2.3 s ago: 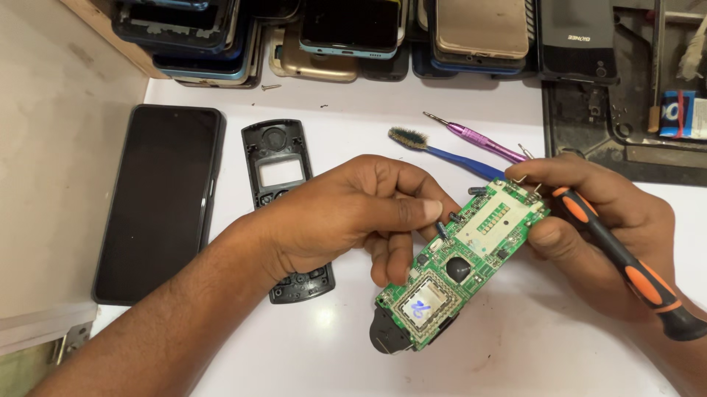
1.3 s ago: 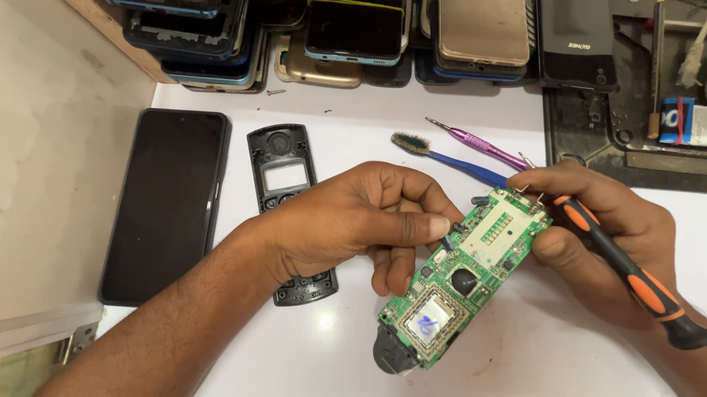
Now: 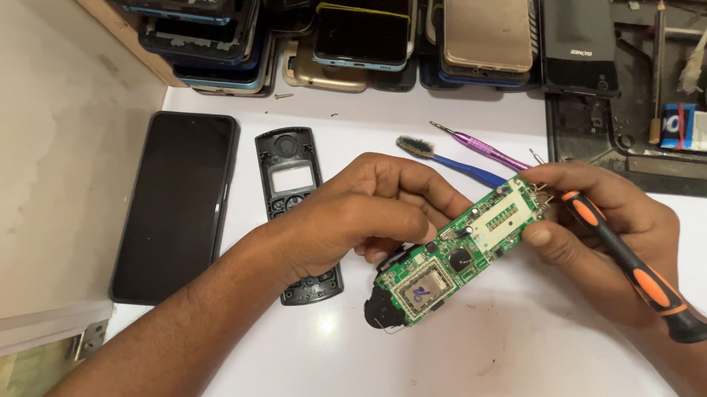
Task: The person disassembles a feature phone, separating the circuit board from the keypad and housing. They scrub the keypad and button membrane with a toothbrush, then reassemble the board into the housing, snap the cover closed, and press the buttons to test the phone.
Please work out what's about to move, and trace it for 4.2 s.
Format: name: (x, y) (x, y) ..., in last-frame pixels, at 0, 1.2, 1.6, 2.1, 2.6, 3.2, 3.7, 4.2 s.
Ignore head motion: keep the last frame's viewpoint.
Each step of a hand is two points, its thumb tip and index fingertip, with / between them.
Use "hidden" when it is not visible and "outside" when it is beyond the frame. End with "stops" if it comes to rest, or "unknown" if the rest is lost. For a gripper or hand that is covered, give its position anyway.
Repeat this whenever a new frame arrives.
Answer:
green phone circuit board with display and keypad contacts: (458, 254) (464, 259) (475, 235) (474, 211) (476, 210) (486, 212) (471, 229) (489, 208)
orange and black screwdriver: (625, 258) (622, 250) (633, 248) (631, 235) (627, 242) (639, 232) (632, 246) (655, 231)
left hand: (423, 230)/(464, 219) (425, 249)/(465, 229) (456, 256)/(471, 227) (453, 250)/(473, 185) (455, 241)/(478, 186) (470, 229)/(468, 216) (456, 198)/(472, 212) (436, 204)/(456, 160)
right hand: (528, 228)/(532, 177) (528, 225)/(535, 181) (542, 220)/(564, 173) (540, 233)/(568, 164) (535, 237)/(571, 170) (556, 214)/(560, 172) (556, 194)/(539, 199) (582, 169)/(565, 182)

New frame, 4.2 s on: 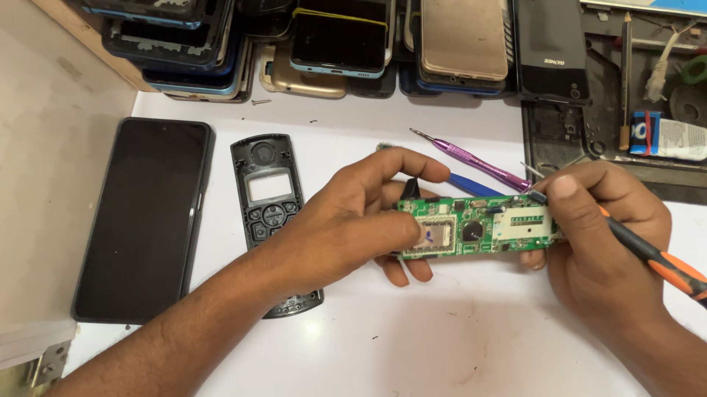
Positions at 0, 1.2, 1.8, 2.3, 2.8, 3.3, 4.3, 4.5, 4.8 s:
green phone circuit board with display and keypad contacts: (471, 226) (468, 214) (466, 211) (456, 209) (457, 199) (467, 203) (449, 217) (453, 222) (453, 227)
orange and black screwdriver: (643, 249) (642, 248) (633, 251) (592, 268) (590, 270) (598, 278) (546, 241) (529, 244) (545, 265)
left hand: (415, 225)/(435, 174) (416, 212)/(437, 179) (420, 215)/(430, 173) (410, 220)/(424, 154) (417, 205)/(417, 154) (374, 194)/(393, 133) (430, 208)/(427, 203) (434, 221)/(425, 218) (435, 232)/(427, 223)
right hand: (565, 183)/(548, 196) (566, 179)/(546, 188) (563, 183)/(546, 187) (503, 222)/(519, 205) (510, 215)/(526, 206) (525, 218)/(540, 208) (476, 247)/(495, 169) (462, 250)/(480, 181) (461, 249)/(462, 229)

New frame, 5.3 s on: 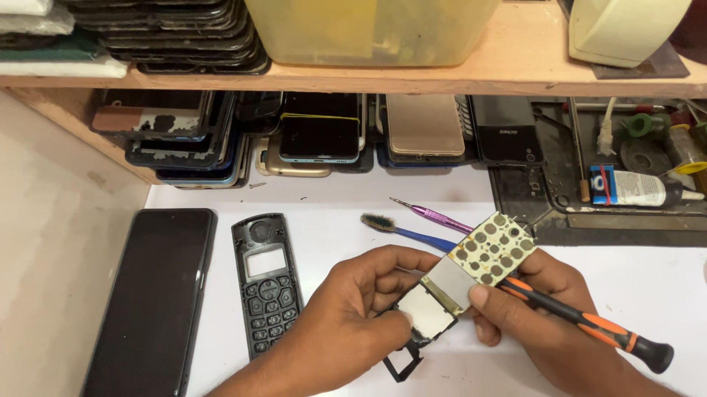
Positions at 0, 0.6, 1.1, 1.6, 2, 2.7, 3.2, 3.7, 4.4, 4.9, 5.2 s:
green phone circuit board with display and keypad contacts: (462, 281) (463, 280) (463, 279) (457, 282) (453, 288) (466, 290) (467, 302) (461, 300) (460, 291) (458, 292) (455, 295)
orange and black screwdriver: (566, 312) (570, 306) (566, 305) (553, 323) (545, 333) (563, 328) (581, 331) (585, 321) (567, 322) (565, 323) (559, 334)
left hand: (406, 326)/(439, 273) (412, 325)/(443, 269) (412, 319)/(443, 271) (422, 296)/(430, 296) (411, 305)/(426, 299) (426, 323)/(452, 301) (422, 324)/(442, 275) (412, 355)/(426, 298) (436, 358)/(416, 293) (429, 357)/(412, 278) (427, 357)/(414, 285)
right hand: (479, 294)/(476, 277) (482, 288)/(475, 272) (481, 290)/(472, 270) (468, 304)/(467, 283) (464, 309)/(466, 287) (480, 291)/(471, 286) (501, 301)/(477, 292) (521, 274)/(471, 281) (483, 300)/(471, 284) (482, 289)/(467, 294) (471, 302)/(461, 302)

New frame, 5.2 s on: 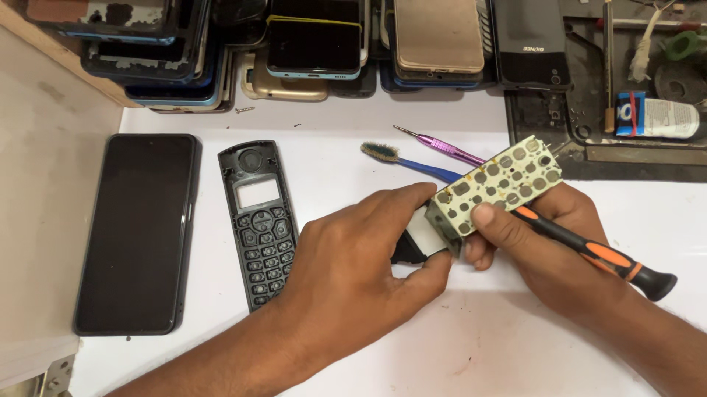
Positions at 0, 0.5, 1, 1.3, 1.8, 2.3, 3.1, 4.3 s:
green phone circuit board with display and keypad contacts: (471, 203) (483, 191) (494, 185) (484, 185) (476, 192) (471, 197) (468, 189) (459, 204)
orange and black screwdriver: (574, 241) (588, 228) (568, 226) (569, 230) (570, 231) (568, 234) (581, 221) (603, 273)
left hand: (441, 260)/(431, 188) (440, 264)/(417, 208) (457, 269)/(429, 199) (437, 241)/(436, 191) (427, 208)/(439, 208) (430, 214)/(439, 219) (445, 235)/(432, 172) (430, 230)/(433, 210)
right hand: (484, 214)/(472, 216) (500, 194)/(488, 194) (483, 218)/(494, 181) (478, 223)/(484, 181) (483, 215)/(473, 181) (477, 219)/(471, 192) (503, 209)/(490, 191) (518, 249)/(493, 214)

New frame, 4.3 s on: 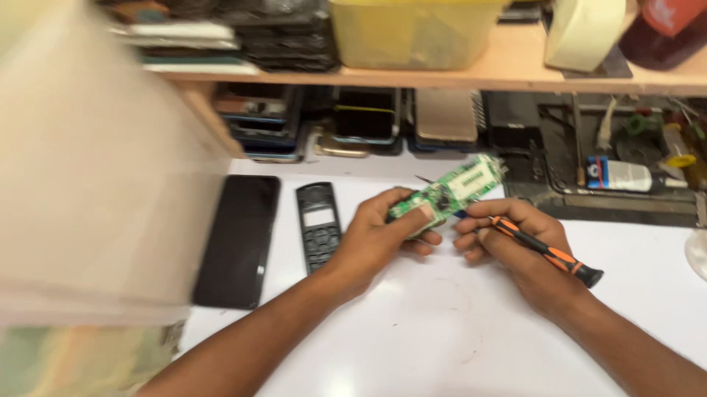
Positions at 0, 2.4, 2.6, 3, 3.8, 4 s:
green phone circuit board with display and keypad contacts: (444, 196) (424, 163) (427, 156) (429, 181) (449, 241) (453, 242)
orange and black screwdriver: (537, 245) hidden (494, 206) (529, 231) (562, 225) (557, 222)
left hand: (427, 207)/(432, 204) (399, 177)/(402, 169) (402, 181)/(399, 166) (407, 195)/(402, 168) (421, 250)/(432, 206) (421, 247)/(428, 213)

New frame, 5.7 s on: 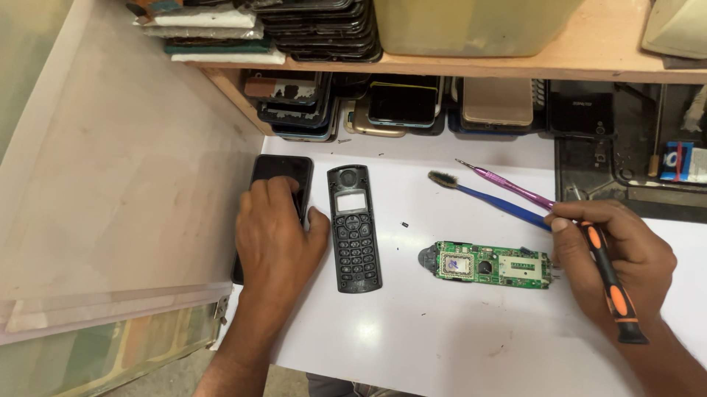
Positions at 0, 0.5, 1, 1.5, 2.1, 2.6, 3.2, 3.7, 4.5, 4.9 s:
green phone circuit board with display and keypad contacts: (486, 265) (486, 265) (486, 265) (485, 263) (493, 249) (485, 236) (450, 202) (362, 190) (337, 189) (350, 189)
orange and black screwdriver: (608, 272) (611, 277) (613, 277) (601, 264) (639, 264) (637, 269) (627, 262) (531, 192) (473, 206) (473, 206)
black phone front housing with keypad: (353, 229) (353, 229) (353, 229) (353, 229) (353, 229) (353, 229) (353, 229) (353, 229) (346, 276) (430, 285)
left hand: (310, 209)/(293, 186) (331, 208)/(300, 167) (473, 315)/(466, 257) (467, 286)/(465, 247) (481, 274)/(478, 229) (472, 251)/(474, 211) (425, 200)/(445, 157) (316, 150)/(384, 138) (280, 157)/(360, 142) (299, 149)/(369, 133)
right hand: (560, 221)/(561, 210) (558, 226)/(558, 215) (563, 226)/(561, 215) (559, 216)/(560, 206) (591, 217)/(575, 206) (574, 237)/(565, 212) (571, 227)/(563, 200) (540, 215)/(576, 210) (330, 299)/(355, 260) (446, 330)/(437, 263)

